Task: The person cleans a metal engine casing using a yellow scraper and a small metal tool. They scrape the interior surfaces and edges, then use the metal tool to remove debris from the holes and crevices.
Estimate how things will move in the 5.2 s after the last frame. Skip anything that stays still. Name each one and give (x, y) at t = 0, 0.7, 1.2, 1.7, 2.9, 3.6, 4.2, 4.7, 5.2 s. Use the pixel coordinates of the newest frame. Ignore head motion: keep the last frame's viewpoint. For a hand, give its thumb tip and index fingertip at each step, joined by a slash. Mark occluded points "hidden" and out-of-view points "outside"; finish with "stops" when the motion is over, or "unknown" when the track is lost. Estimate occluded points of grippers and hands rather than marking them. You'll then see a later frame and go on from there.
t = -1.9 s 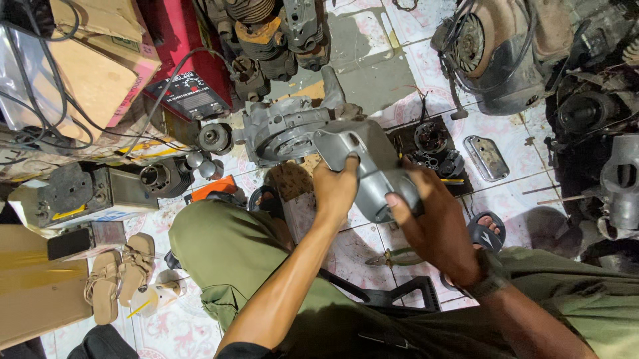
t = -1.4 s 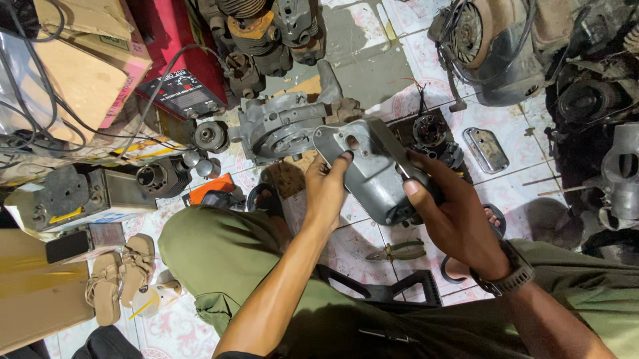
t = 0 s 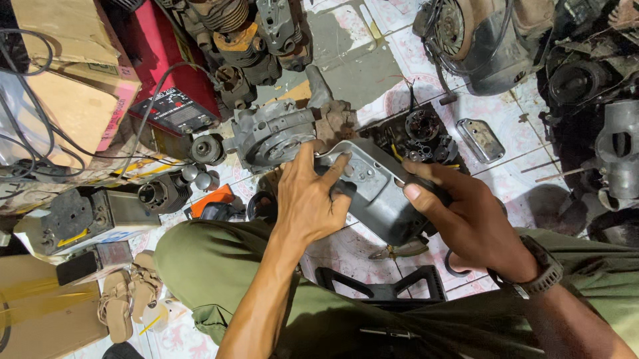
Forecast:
grey metal engine casing: (377, 189) (377, 180) (364, 167) (329, 155) (333, 171) (337, 172) (326, 162) (307, 154) (298, 149)
left hand: (339, 199)/(347, 166) (306, 158)/(311, 163) (312, 179)/(342, 152) (325, 179)/(325, 148) (332, 208)/(328, 170) (333, 207)/(329, 173) (314, 184)/(323, 149) (285, 189)/(317, 152) (279, 171)/(322, 139)
right hand: (416, 189)/(401, 171) (431, 179)/(413, 166) (425, 172)/(413, 158) (380, 213)/(389, 206) (391, 215)/(381, 228) (385, 212)/(374, 232) (395, 212)/(393, 212) (415, 178)/(412, 175) (389, 219)/(391, 220)

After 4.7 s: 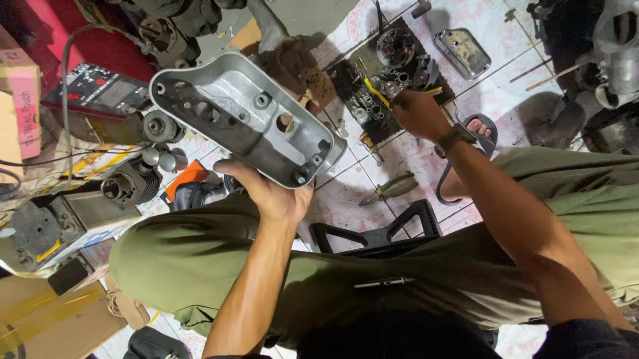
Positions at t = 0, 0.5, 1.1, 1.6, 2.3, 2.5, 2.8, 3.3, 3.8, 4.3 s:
grey metal engine casing: (248, 120) (237, 115) (238, 115) (203, 114) (227, 92) (233, 90) (236, 89) (227, 96) (233, 97) (214, 100)
small steel wrench: hidden hidden (363, 144) (344, 120) (335, 131) (339, 124) (349, 122) (343, 129) (346, 135) (337, 118)
left hand: (231, 169)/(262, 113) (216, 149)/(267, 94) (220, 155)/(256, 111) (196, 157)/(216, 105) (230, 136)/(236, 87) (242, 132)/(246, 87) (248, 135)/(249, 86) (244, 142)/(242, 88) (249, 144)/(246, 88) (240, 134)/(234, 90)
right hand: (393, 114)/(390, 111) (374, 163)/(376, 163) (367, 163)/(372, 155) (360, 111)/(363, 112) (339, 143)/(327, 125) (357, 131)/(338, 119) (336, 126)/(335, 138) (334, 138)/(325, 132) (340, 137)/(327, 140) (345, 128)/(324, 100)

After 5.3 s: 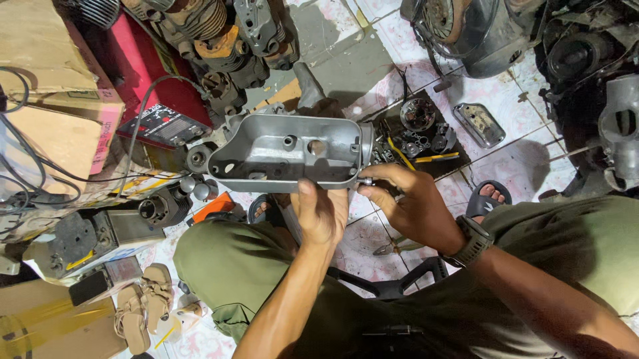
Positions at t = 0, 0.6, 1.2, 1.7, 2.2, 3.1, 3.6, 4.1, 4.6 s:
grey metal engine casing: (290, 153) (272, 167) (276, 164) (300, 162) (303, 161) (264, 162) (288, 163) (291, 163) (259, 162)
small steel wrench: (369, 182) (359, 213) (376, 212) (406, 159) (402, 155) (347, 212) (401, 181) (370, 197) (340, 223)
left hand: (303, 182)/(299, 147) (308, 195)/(292, 158) (303, 198)/(301, 164) (315, 199)/(316, 158) (313, 197)/(314, 161) (299, 194)/(304, 163) (302, 200)/(309, 168) (311, 200)/(316, 168) (297, 196)/(287, 159)
right hand: (363, 190)/(359, 174) (361, 231)/(362, 210) (369, 227)/(361, 208) (396, 171)/(406, 148) (393, 168)/(401, 140) (348, 249)/(347, 211) (403, 192)/(394, 174) (371, 211)/(361, 209) (350, 256)/(343, 229)

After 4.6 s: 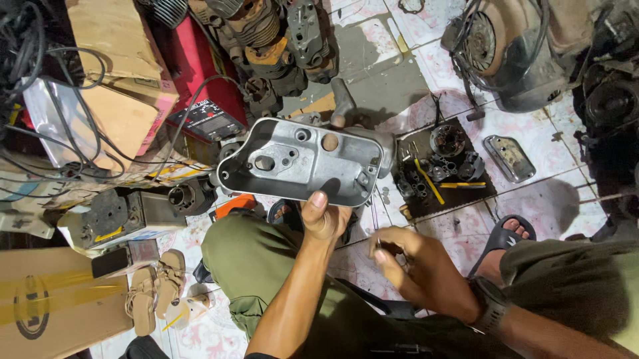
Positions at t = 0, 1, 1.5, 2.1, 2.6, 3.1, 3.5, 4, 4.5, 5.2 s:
grey metal engine casing: (303, 162) (335, 164) (324, 163) (326, 164) (324, 163) (333, 166) (337, 165) (334, 167) (316, 158) (315, 155)
small steel wrench: (375, 227) (400, 211) (382, 215) (387, 222) (402, 246) (439, 208) (439, 193) (410, 208) (402, 216) (426, 224)
left hand: (332, 198)/(328, 163) (342, 198)/(353, 167) (340, 198)/(342, 163) (343, 197)/(342, 158) (340, 197)/(339, 154) (349, 202)/(346, 167) (350, 203)/(351, 172) (344, 200)/(347, 163) (327, 187)/(332, 145) (342, 177)/(330, 153)
right hand: (381, 261)/(378, 233) (407, 208)/(389, 198) (381, 222)/(375, 217) (391, 223)/(382, 209) (406, 256)/(387, 222) (426, 214)/(415, 205) (434, 205)/(451, 176) (411, 214)/(410, 185) (386, 226)/(379, 220) (412, 224)/(410, 213)

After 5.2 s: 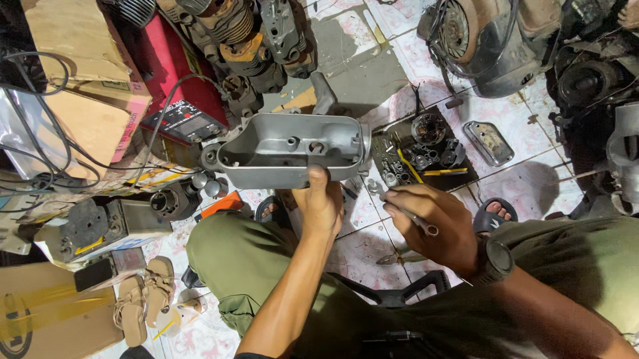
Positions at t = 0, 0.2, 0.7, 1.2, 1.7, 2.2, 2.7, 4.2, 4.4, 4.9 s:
grey metal engine casing: (293, 150) (293, 152) (295, 153) (304, 148) (306, 153) (300, 150) (307, 157) (307, 152) stops
small steel wrench: (404, 210) (411, 207) (391, 210) (408, 194) (415, 172) (386, 218) (398, 181) (416, 217) (389, 231) (376, 226)
left hand: (321, 170)/(307, 146) (323, 169)/(308, 147) (322, 168)/(310, 148) (331, 179)/(318, 154) (325, 184)/(314, 151) (322, 182)/(315, 149) (324, 190)/(316, 153) (320, 182)/(323, 147) (324, 183)/(325, 147) (325, 182)/(319, 146)
right hand: (391, 212)/(389, 201) (397, 207)/(389, 199) (384, 212)/(381, 202) (394, 197)/(390, 187) (419, 164)/(405, 192) (376, 227)/(372, 218) (406, 175)/(389, 195) (408, 211)/(401, 202) (374, 241)/(373, 230) (376, 230)/(366, 224)

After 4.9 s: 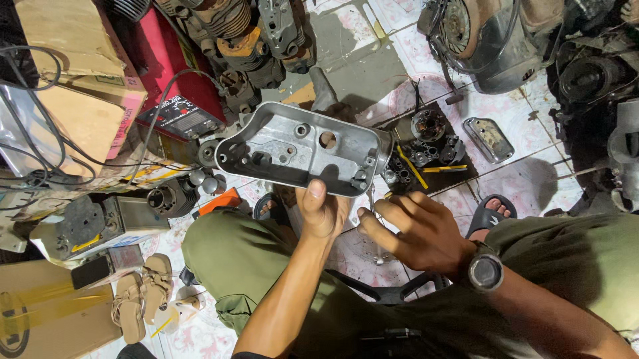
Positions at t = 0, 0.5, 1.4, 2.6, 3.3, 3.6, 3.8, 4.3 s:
grey metal engine casing: (302, 149) (301, 151) (303, 146) (303, 146) (314, 153) (304, 150) stops
small steel wrench: (375, 224) (428, 176) (402, 213) (374, 225) (411, 176) (430, 202) (391, 225) (375, 223)
left hand: (324, 180)/(317, 143) (318, 181)/(320, 145) (316, 182)/(310, 139) (313, 179)/(312, 141) (327, 195)/(334, 165) (308, 181)/(326, 145) (321, 184)/(335, 150) (320, 180)/(322, 142)
right hand: (375, 229)/(365, 223) (430, 175)/(407, 180) (392, 219)/(376, 212) (378, 234)/(360, 227) (412, 177)/(401, 191) (419, 201)/(401, 196) (383, 236)/(374, 225) (373, 230)/(362, 224)

